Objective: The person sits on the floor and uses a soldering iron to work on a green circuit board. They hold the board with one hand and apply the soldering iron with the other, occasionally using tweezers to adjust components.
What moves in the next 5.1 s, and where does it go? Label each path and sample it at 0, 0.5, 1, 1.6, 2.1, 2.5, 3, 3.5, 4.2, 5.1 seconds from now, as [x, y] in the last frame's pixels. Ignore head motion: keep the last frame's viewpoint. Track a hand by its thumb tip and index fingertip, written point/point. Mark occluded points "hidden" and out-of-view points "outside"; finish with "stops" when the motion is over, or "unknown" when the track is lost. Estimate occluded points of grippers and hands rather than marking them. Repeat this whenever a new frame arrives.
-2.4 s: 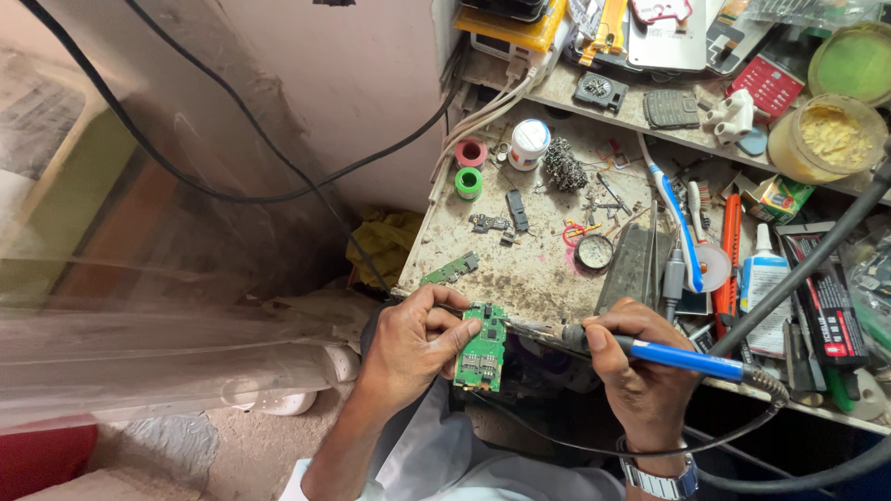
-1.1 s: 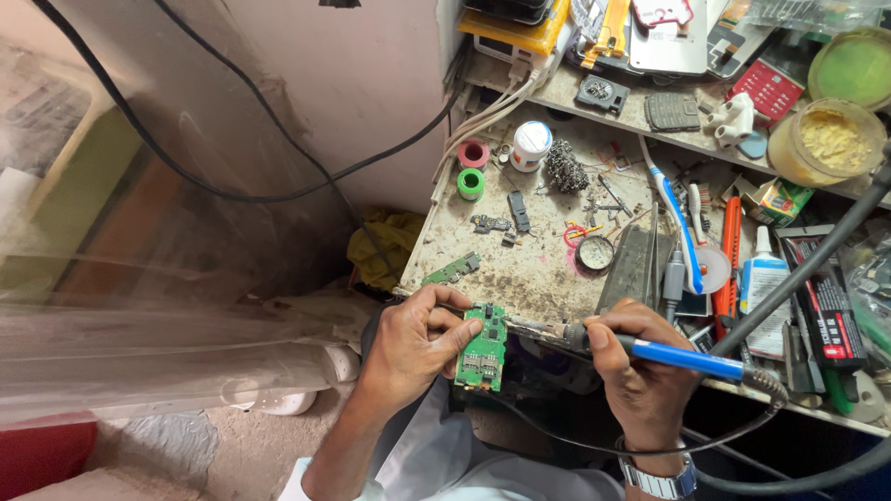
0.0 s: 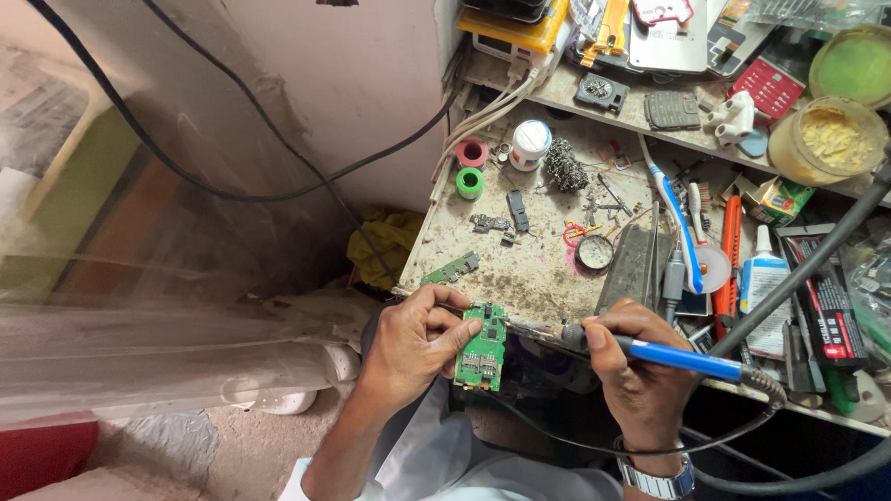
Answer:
blue soldering iron: [645, 351] [644, 351] [650, 352] [646, 351] [650, 352] [653, 353] [650, 352] [651, 353] [655, 352] [664, 352]
right hand: [591, 324]/[594, 328] [593, 324]/[596, 328] [597, 322]/[599, 328] [594, 321]/[597, 328] [599, 322]/[600, 328] [601, 322]/[600, 329] [601, 324]/[600, 330] [602, 324]/[601, 331] [606, 323]/[603, 331] [624, 318]/[611, 328]

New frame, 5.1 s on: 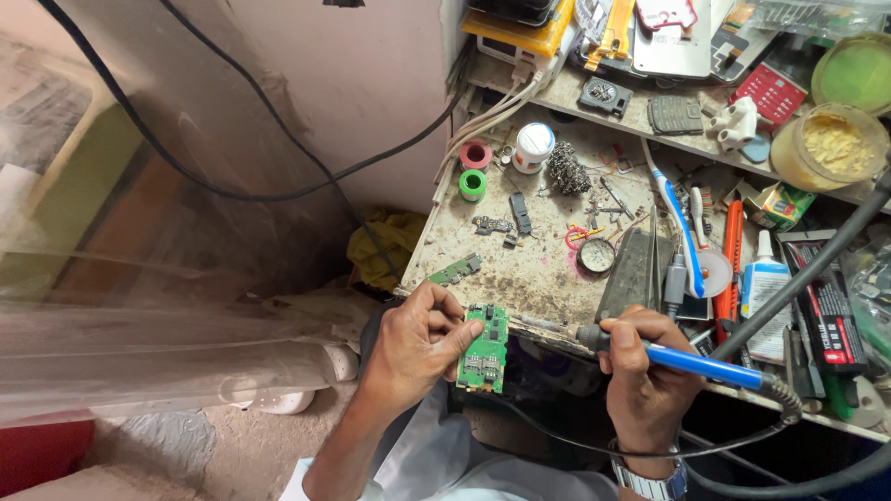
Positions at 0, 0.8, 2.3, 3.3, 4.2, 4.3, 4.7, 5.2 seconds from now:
blue soldering iron: [661, 355] [655, 355] [656, 356] [655, 357] [654, 354] [654, 354] [643, 352] [645, 354]
right hand: [621, 321]/[609, 331] [611, 322]/[601, 332] [613, 325]/[604, 335] [611, 325]/[603, 334] [610, 321]/[602, 331] [610, 321]/[602, 331] [596, 326]/[595, 328] [596, 325]/[593, 329]

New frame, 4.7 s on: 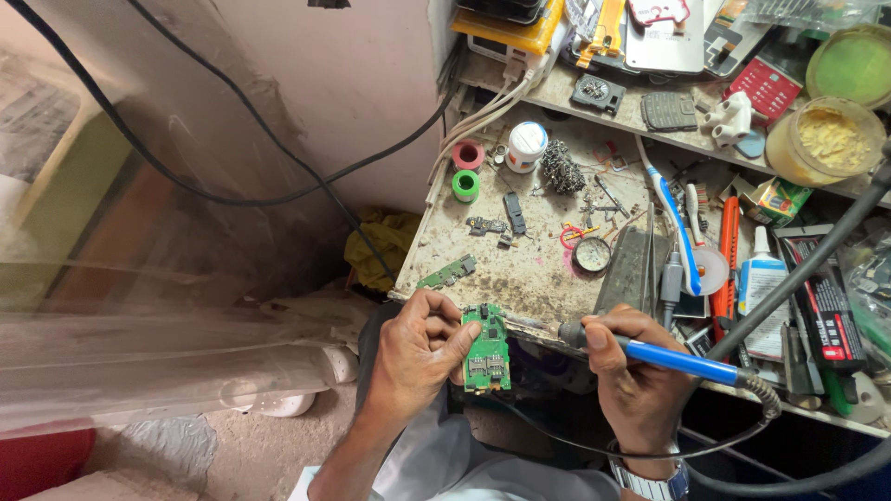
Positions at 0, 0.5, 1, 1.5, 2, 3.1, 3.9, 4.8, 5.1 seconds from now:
blue soldering iron: [640, 351] [643, 353] [650, 354] [637, 445] [624, 457] [647, 369] stops
right hand: [592, 325]/[592, 327] [593, 324]/[590, 329] [606, 322]/[599, 329] [607, 422]/[624, 395] [603, 440]/[625, 402] [605, 328]/[597, 330] stops

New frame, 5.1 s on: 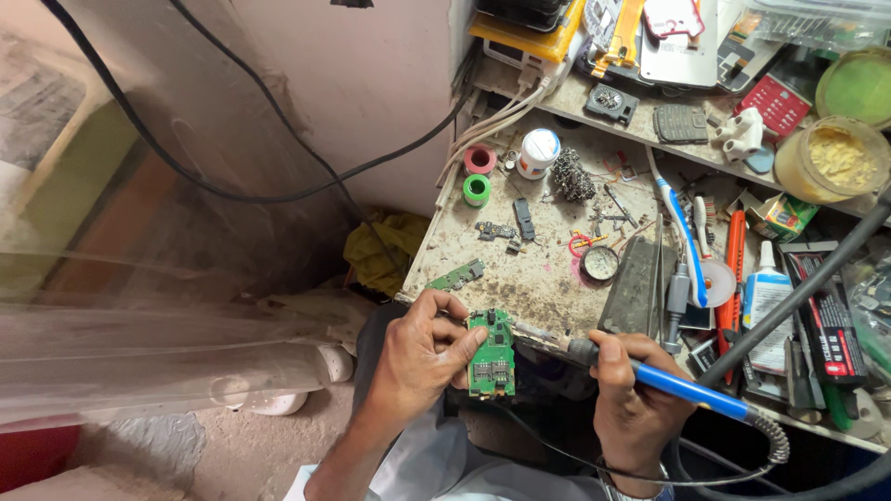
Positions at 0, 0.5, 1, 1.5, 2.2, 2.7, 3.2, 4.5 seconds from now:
green circuit board: [491, 354] [491, 355] [491, 355] [488, 354] [491, 355] [491, 354] [489, 354] [516, 361]
blue soldering iron: [650, 377] [646, 374] [649, 376] [646, 375] [648, 380] [643, 380] [641, 380] [682, 337]
left hand: [481, 331]/[463, 319] [481, 331]/[462, 319] [481, 332]/[462, 318] [480, 331]/[462, 317] [481, 332]/[462, 318] [481, 330]/[462, 316] [479, 330]/[460, 316] [518, 339]/[495, 300]
right hand: [609, 337]/[600, 340] [605, 337]/[596, 338] [607, 338]/[598, 337] [605, 337]/[596, 336] [603, 347]/[600, 340] [596, 348]/[598, 342] [594, 349]/[594, 343] [648, 327]/[680, 304]

